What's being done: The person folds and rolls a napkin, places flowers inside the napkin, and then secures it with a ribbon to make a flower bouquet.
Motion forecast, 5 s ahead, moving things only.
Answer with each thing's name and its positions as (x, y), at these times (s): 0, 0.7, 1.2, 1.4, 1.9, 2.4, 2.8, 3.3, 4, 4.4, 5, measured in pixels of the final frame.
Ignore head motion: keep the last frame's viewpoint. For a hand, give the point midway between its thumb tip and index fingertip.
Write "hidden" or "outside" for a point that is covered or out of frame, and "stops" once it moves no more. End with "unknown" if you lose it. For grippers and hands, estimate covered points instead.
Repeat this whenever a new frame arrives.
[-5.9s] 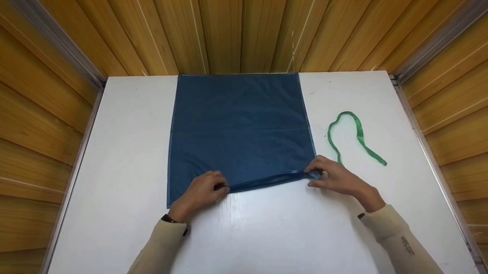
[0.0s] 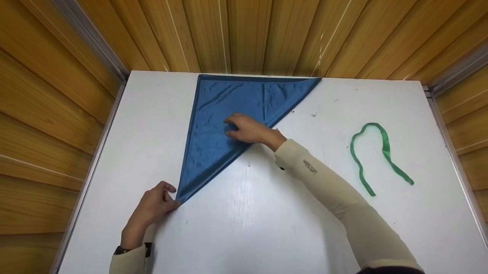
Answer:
left hand: (180, 200) (186, 194) (183, 200) (183, 203) (182, 201) (182, 205) (182, 202) (186, 198) (192, 193) (196, 186) (195, 183)
right hand: (229, 130) (246, 139) (246, 138) (242, 140) (198, 194) (190, 201) (188, 205) (190, 197) (203, 186) (214, 180) (212, 182)

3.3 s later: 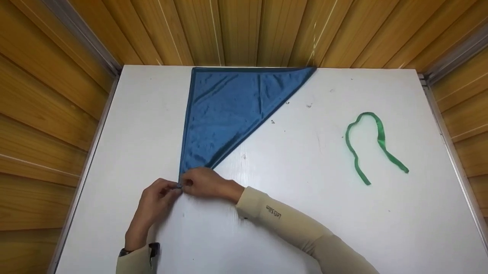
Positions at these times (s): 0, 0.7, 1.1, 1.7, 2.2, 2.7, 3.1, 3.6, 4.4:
left hand: (182, 192) (188, 186) (191, 180) (191, 177) (188, 181) (191, 177) (195, 182) (195, 178) (201, 172)
right hand: (186, 191) (199, 179) (209, 173) (207, 175) (201, 181) (195, 187) (201, 176) (200, 178) (207, 170)

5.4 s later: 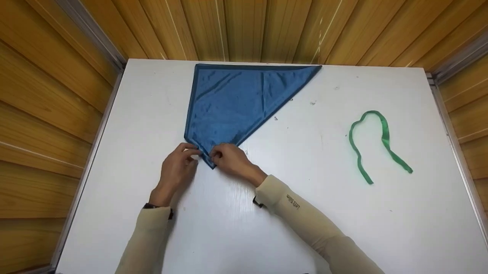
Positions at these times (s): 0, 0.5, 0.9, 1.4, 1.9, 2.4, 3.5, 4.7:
left hand: (202, 159) (206, 153) (208, 151) (210, 147) (212, 146) (213, 143) (216, 141) (217, 139)
right hand: (215, 160) (215, 159) (221, 153) (221, 154) (223, 154) (229, 146) stops

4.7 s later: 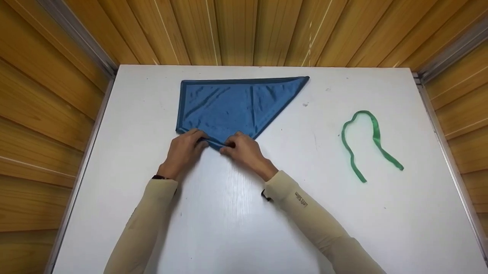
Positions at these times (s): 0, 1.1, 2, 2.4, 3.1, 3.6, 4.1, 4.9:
blue satin napkin: (227, 110) (228, 115) (229, 115) (231, 115) (237, 120) (240, 121) stops
left hand: (212, 143) (212, 141) (215, 138) (214, 140) (218, 134) (220, 136) (225, 135) (226, 134)
right hand: (226, 150) (232, 146) (234, 150) (237, 146) (237, 144) (239, 147) stops

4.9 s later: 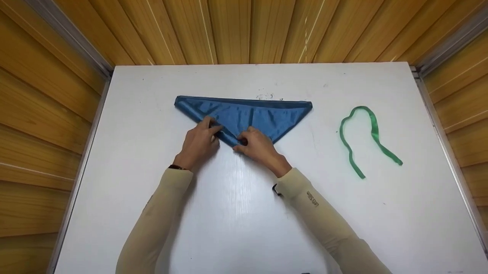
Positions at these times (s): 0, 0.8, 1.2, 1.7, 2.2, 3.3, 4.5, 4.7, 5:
blue satin napkin: (240, 122) (240, 122) (240, 122) (241, 123) (241, 125) (240, 130) stops
left hand: (223, 133) (223, 133) (222, 133) (222, 132) (224, 129) (222, 127) (231, 133) (234, 131) (234, 137)
right hand: (239, 146) (244, 145) (248, 140) (248, 139) (245, 146) (242, 142) stops

